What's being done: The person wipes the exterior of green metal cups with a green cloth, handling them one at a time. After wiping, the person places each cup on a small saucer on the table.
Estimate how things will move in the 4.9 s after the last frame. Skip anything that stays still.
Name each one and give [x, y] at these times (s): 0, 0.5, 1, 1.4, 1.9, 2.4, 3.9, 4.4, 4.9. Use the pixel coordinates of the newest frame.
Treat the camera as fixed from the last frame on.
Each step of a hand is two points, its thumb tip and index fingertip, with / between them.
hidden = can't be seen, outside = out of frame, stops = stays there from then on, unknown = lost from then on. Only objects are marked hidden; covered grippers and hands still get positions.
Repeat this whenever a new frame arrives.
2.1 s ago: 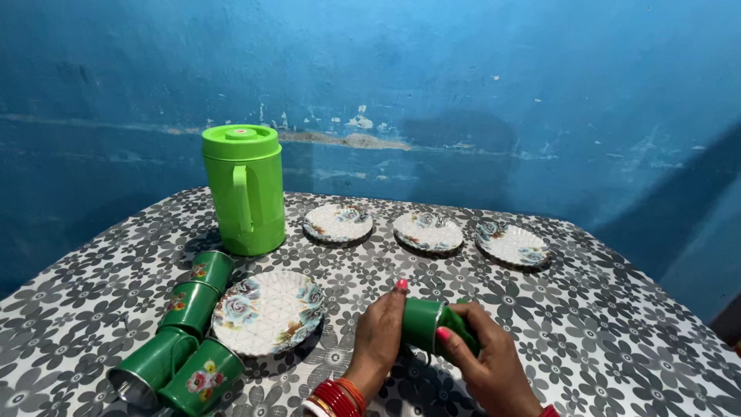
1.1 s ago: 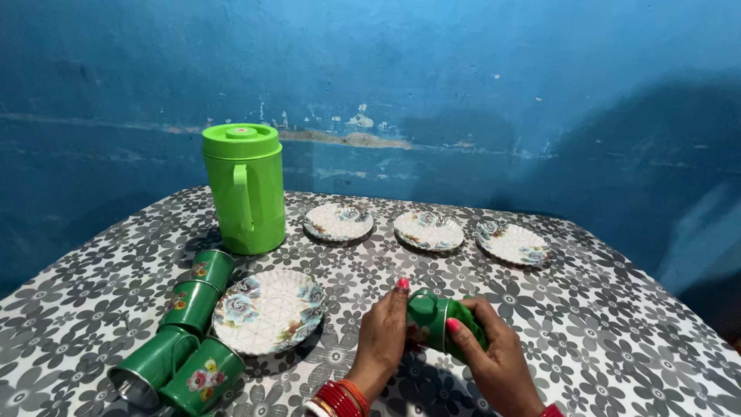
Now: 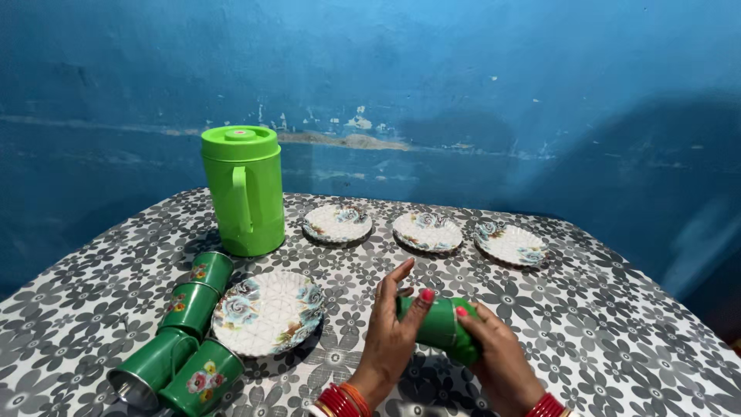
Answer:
green metal cup with flower print: [432, 322] [432, 317] [436, 318] [449, 322] [441, 322] [441, 323] [418, 314] [410, 312] [410, 313]
green cloth: [465, 334] [467, 332] [470, 341] [483, 339] [478, 334] [476, 329] [444, 310] [434, 319] [433, 316]
left hand: [423, 293]/[410, 267] [423, 292]/[423, 282] [437, 312]/[428, 271] [438, 375]/[466, 296] [445, 369]/[442, 293] [467, 359]/[435, 301] [406, 288]/[409, 285] [393, 289]/[394, 278] [394, 290]/[393, 275]
right hand: [463, 316]/[450, 307] [467, 314]/[455, 303] [470, 313]/[457, 312] [480, 309]/[465, 319] [478, 307]/[464, 311] [476, 308]/[459, 306] [435, 335]/[443, 316] [425, 351]/[432, 327] [433, 349]/[435, 316]

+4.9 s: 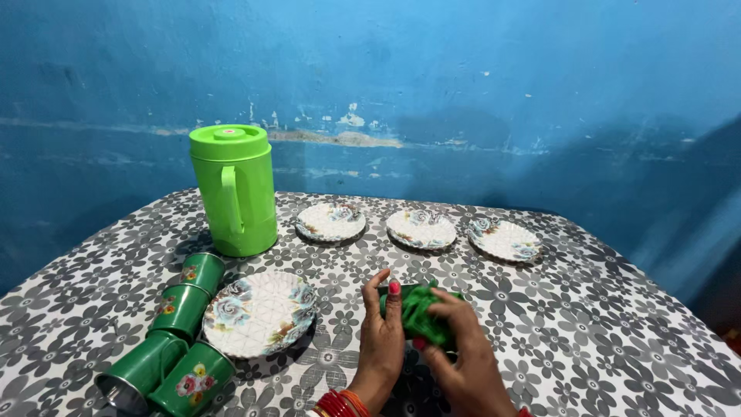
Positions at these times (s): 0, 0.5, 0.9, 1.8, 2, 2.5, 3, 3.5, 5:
green metal cup with flower print: [404, 310] [410, 314] [420, 314] [417, 314] [413, 312] [418, 308] [428, 306] [418, 312] [410, 311]
green cloth: [427, 313] [442, 310] [454, 311] [454, 313] [437, 309] [459, 314] [468, 306] [443, 311] [442, 309]
left hand: [387, 287]/[387, 273] [395, 290]/[396, 273] [406, 290]/[404, 275] [398, 290]/[403, 275] [399, 291]/[404, 277] [403, 285]/[396, 267] [421, 295]/[416, 302] [414, 290]/[414, 301] [400, 285]/[403, 283]
right hand: [428, 346]/[429, 313] [439, 328]/[441, 304] [452, 312]/[449, 296] [447, 315]/[448, 292] [431, 342]/[428, 309] [457, 309]/[448, 291] [466, 300]/[458, 284] [438, 332]/[440, 305] [437, 326]/[437, 302]

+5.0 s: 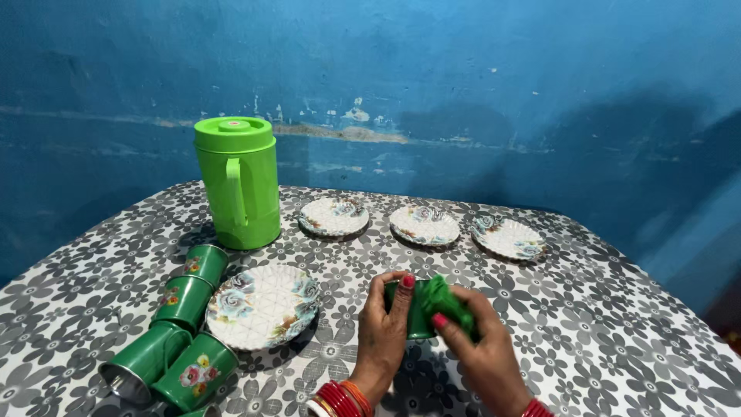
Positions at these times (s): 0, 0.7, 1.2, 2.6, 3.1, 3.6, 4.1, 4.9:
green metal cup with flower print: [415, 308] [405, 301] [400, 296] [417, 306] [420, 315] [406, 303] [406, 303] [410, 292]
green cloth: [447, 307] [449, 323] [444, 318] [480, 303] [473, 301] [462, 309] [458, 312] [475, 300]
left hand: [406, 283]/[408, 281] [389, 277]/[395, 283] [417, 285]/[391, 267] [438, 298]/[414, 270] [435, 298]/[416, 274] [410, 285]/[400, 272] [410, 280]/[402, 282] [377, 275]/[396, 292]
right hand: [441, 324]/[442, 300] [443, 320]/[438, 307] [434, 336]/[442, 305] [485, 302]/[484, 280] [476, 299]/[469, 286] [468, 309]/[462, 291] [454, 317]/[450, 296] [477, 305]/[471, 287]

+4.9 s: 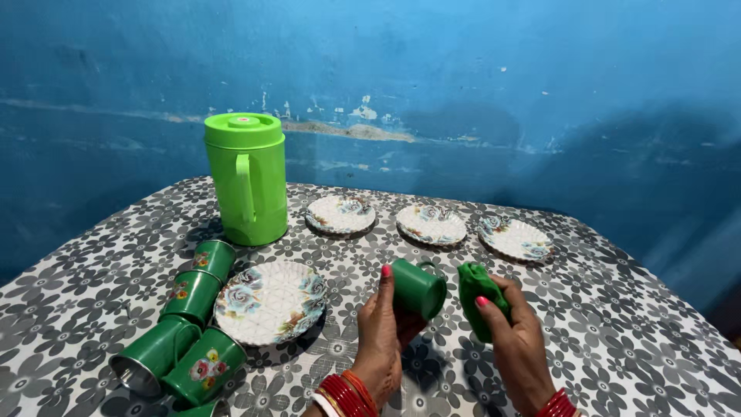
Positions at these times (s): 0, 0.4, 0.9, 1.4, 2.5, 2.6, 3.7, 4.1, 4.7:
green metal cup with flower print: [417, 290] [428, 286] [431, 285] [432, 286] [410, 276] [410, 277] [373, 169] [364, 168] [360, 174]
green cloth: [482, 298] [477, 303] [469, 319] [465, 330] [467, 317] [462, 316] [390, 217] [376, 218] [386, 201]
left hand: [384, 271]/[402, 289] [404, 278]/[422, 300] [407, 281]/[417, 301] [422, 287]/[421, 310] [429, 290]/[402, 285] [432, 294]/[398, 269] [370, 216]/[348, 183] [360, 215]/[339, 186] [356, 219]/[334, 199]
right hand: [484, 303]/[478, 285] [472, 320]/[470, 292] [456, 324]/[456, 311] [457, 321]/[456, 314] [467, 308]/[462, 297] [463, 309]/[457, 295] [383, 213]/[381, 202] [375, 218]/[375, 204] [385, 197]/[385, 182]

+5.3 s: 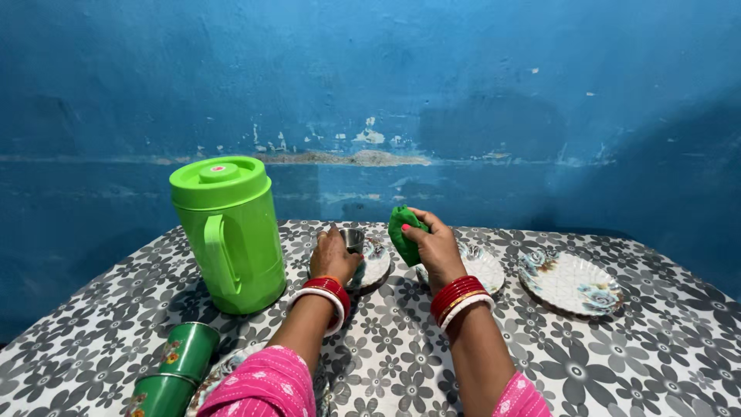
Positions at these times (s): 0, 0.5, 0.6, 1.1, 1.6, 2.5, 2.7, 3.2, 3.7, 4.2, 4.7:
green metal cup with flower print: [352, 247] [356, 253] [323, 314] stops
green cloth: [405, 234] [408, 237] [413, 248] [427, 306] [448, 340] outside outside [491, 396] [475, 380] [480, 396] outside
green metal cup with flower print: hidden hidden hidden hidden outside outside outside outside [434, 412] [436, 406] outside
left hand: [361, 257]/[335, 234] [358, 264]/[326, 219] [363, 271]/[342, 239] [414, 305]/[406, 289] outside/[265, 401] outside outside outside/[453, 377] [439, 408]/[417, 358] [408, 380]/[419, 378] [403, 382]/[418, 379]
right hand: [405, 227]/[403, 210] [409, 232]/[406, 214] [413, 240]/[410, 222] [422, 297]/[415, 287] [446, 345]/[439, 317] outside/[376, 408] outside/[394, 406] [497, 393]/[482, 377] [467, 378]/[458, 360] [494, 395]/[476, 376] outside/[455, 416]

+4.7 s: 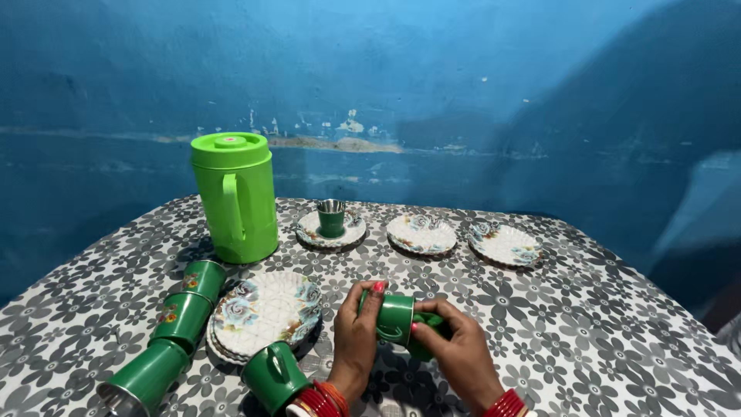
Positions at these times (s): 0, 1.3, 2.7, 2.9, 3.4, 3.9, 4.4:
green cloth: [428, 334] [430, 326] [429, 328] [434, 330] [430, 328] [409, 336] [429, 328]
left hand: [376, 287]/[386, 290] [371, 282]/[385, 277] [379, 285]/[389, 287] [383, 285]/[390, 285] [382, 286]/[382, 270] [373, 288]/[385, 281] [384, 284]/[388, 274]
right hand: [415, 328]/[412, 315] [426, 319]/[420, 307] [423, 323]/[418, 307] [434, 314]/[423, 313] [427, 319]/[417, 309] [413, 353]/[401, 326] [426, 316]/[416, 303]

